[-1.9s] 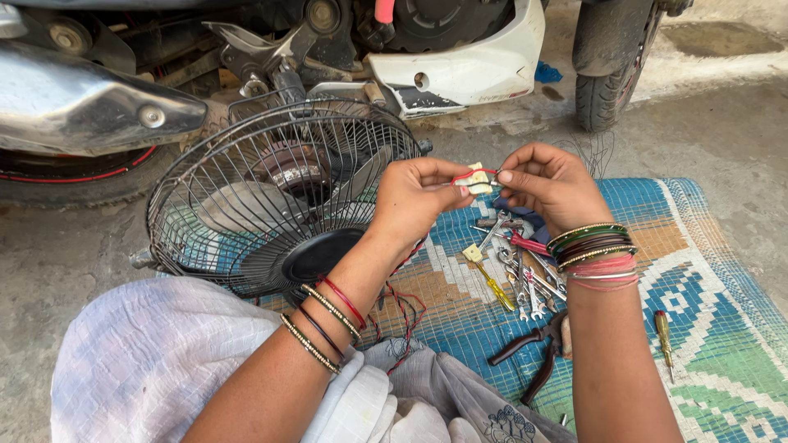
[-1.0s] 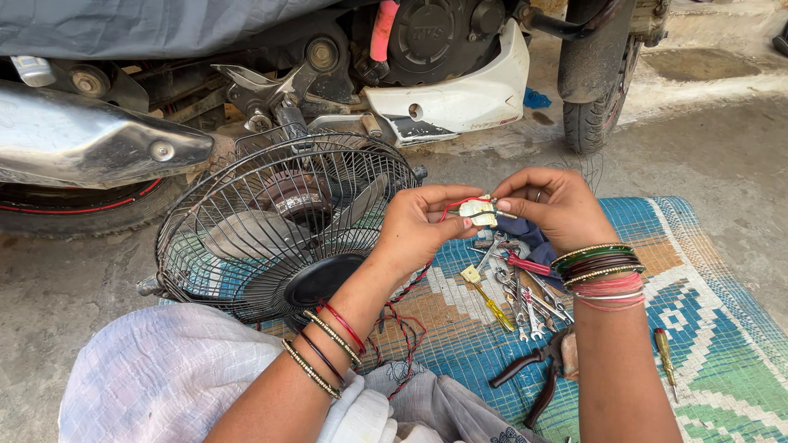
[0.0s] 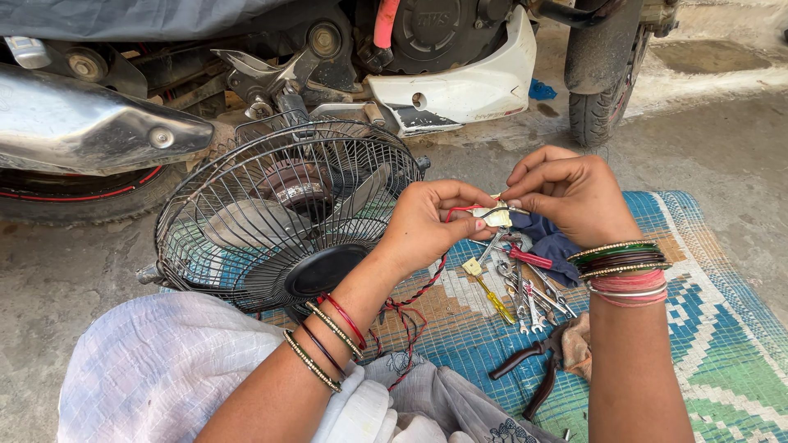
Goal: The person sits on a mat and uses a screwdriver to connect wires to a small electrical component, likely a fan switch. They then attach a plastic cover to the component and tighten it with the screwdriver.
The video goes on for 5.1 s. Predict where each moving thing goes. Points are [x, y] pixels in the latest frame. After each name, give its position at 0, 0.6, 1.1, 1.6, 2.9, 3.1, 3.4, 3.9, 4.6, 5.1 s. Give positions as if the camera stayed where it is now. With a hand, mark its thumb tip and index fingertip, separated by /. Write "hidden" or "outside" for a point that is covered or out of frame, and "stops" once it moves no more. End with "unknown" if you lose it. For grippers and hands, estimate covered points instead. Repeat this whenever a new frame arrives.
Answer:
cream two-pin plug body: [494, 213] [492, 209] [492, 209] [492, 206] [488, 193] [485, 195] [480, 197] [477, 192] stops
left hand: [481, 223]/[494, 204] [478, 218]/[488, 202] [477, 220]/[487, 202] [477, 216]/[477, 193] [470, 196]/[465, 189] [464, 195]/[461, 191] [460, 198]/[456, 192] stops
right hand: [516, 207]/[509, 194] [516, 207]/[505, 194] [515, 201]/[507, 188] [515, 199]/[511, 176] [509, 193]/[495, 174] [510, 195]/[496, 176] [504, 201]/[490, 179] [507, 199]/[506, 174] [505, 202]/[501, 190] [505, 207]/[502, 194]

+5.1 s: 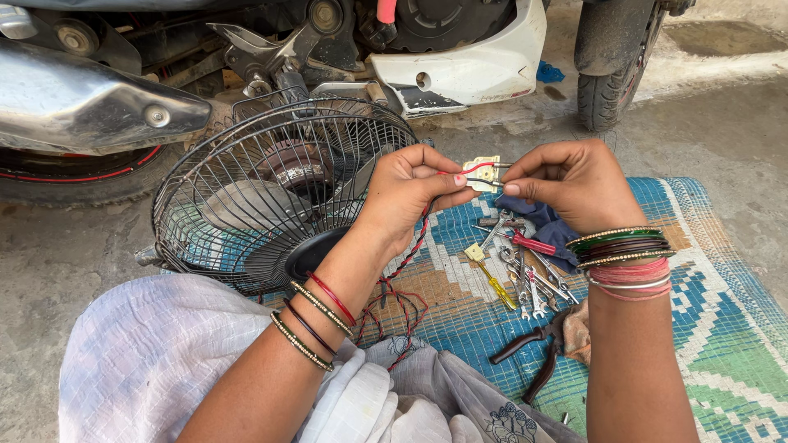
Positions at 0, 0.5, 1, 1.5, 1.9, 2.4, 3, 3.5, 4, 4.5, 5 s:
right hand: [509, 192]/[507, 178] [511, 193]/[502, 156] [505, 192]/[500, 154] [505, 194]/[497, 160] [495, 192]/[487, 150] [491, 176]/[490, 153] [490, 168]/[489, 153] [499, 165]/[498, 151] [499, 167]/[498, 150] [499, 175]/[498, 158] [505, 175]/[505, 158]

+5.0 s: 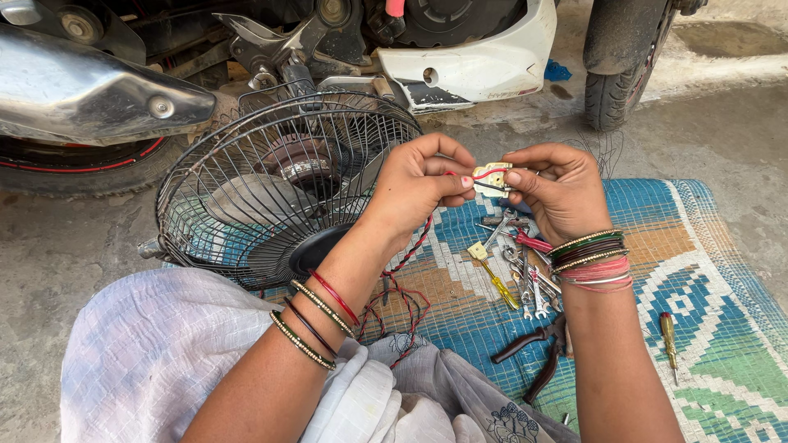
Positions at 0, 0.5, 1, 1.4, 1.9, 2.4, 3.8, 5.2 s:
cream two-pin plug body: [492, 180] [499, 178] [491, 181] [485, 187] [481, 182] [476, 178] [482, 182] [491, 182]
twisted red and black wire: [389, 274] [388, 272] [392, 276] [391, 277] [391, 283] [396, 289] [400, 287] [411, 274]
left hand: [470, 179]/[472, 164] [476, 179]/[476, 169] [468, 180]/[472, 173] [466, 182]/[451, 164] [465, 177]/[447, 164] [461, 178]/[441, 167] [465, 182]/[448, 172] [474, 183]/[458, 174]
right hand: [510, 174]/[511, 156] [520, 169]/[517, 154] [509, 175]/[507, 158] [504, 179]/[504, 163] [510, 169]/[493, 154] [543, 154]/[525, 147] [504, 295]/[496, 285] [509, 165]/[503, 177]

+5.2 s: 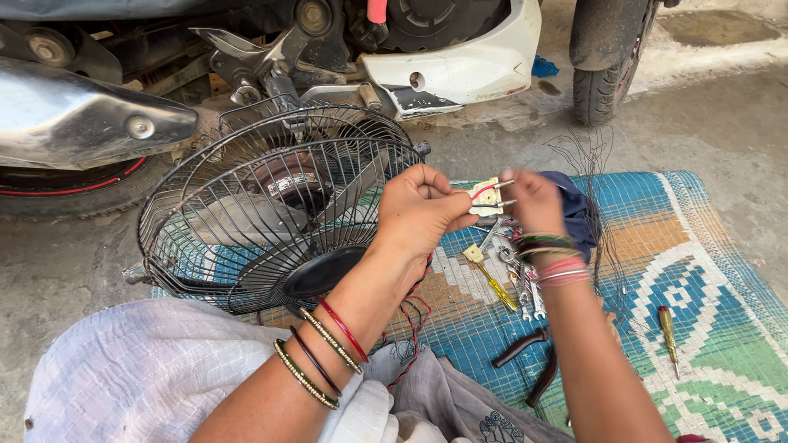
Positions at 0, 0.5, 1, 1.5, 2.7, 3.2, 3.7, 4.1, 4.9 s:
cream two-pin plug body: [486, 197] [477, 194] [476, 194] [473, 187] [473, 191] [471, 191] [470, 188] [470, 189] [464, 191]
left hand: [469, 198]/[452, 190] [462, 195]/[444, 187] [461, 193]/[442, 187] [457, 188]/[439, 182] [457, 192]/[435, 184] [456, 192]/[431, 183] [454, 189]/[431, 181] [455, 190]/[432, 179] [454, 194]/[445, 174]
right hand: [504, 174]/[497, 185] [494, 180]/[494, 170] [490, 181]/[495, 171] [500, 188]/[499, 170] [505, 175]/[496, 165] [489, 178]/[493, 180] [495, 172]/[492, 174] [486, 174]/[481, 172] [474, 176]/[471, 166]

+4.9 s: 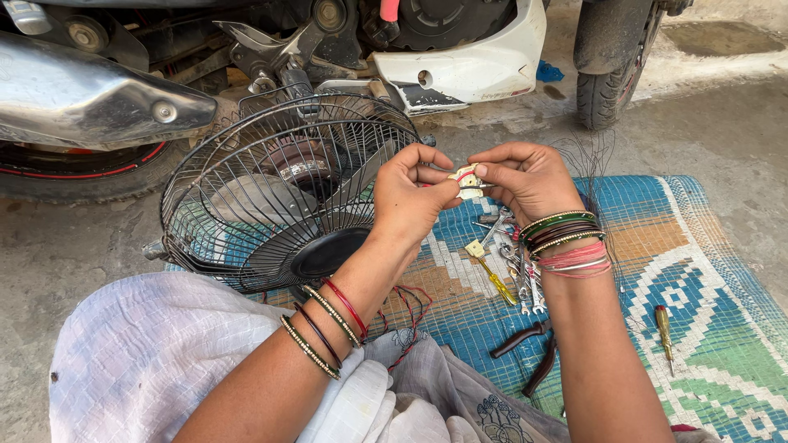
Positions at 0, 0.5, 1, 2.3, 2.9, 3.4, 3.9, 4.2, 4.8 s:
left hand: [458, 185]/[451, 165] [455, 182]/[445, 165] [454, 179]/[442, 162] [453, 179]/[437, 162] [453, 181]/[437, 162] [454, 180]/[437, 162] [458, 182]/[440, 162] [458, 184]/[440, 163] [454, 178]/[435, 157]
right hand: [478, 168]/[475, 158] [495, 154]/[474, 156] [489, 180]/[476, 162] [490, 176]/[475, 166] [482, 182]/[476, 168] [487, 175]/[473, 164] [484, 166]/[475, 161] stops

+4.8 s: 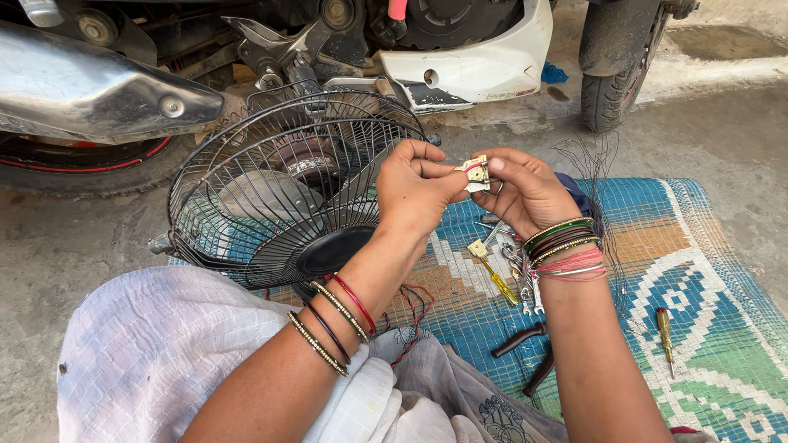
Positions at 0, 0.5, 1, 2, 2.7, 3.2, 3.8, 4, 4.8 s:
right hand: [495, 160]/[482, 157] [489, 164]/[480, 157] [484, 167]/[478, 155] [483, 163]/[477, 151] [489, 156]/[471, 152] [480, 156]/[470, 150] [484, 156]/[467, 151] [488, 153]/[469, 145] [481, 157]/[470, 155]

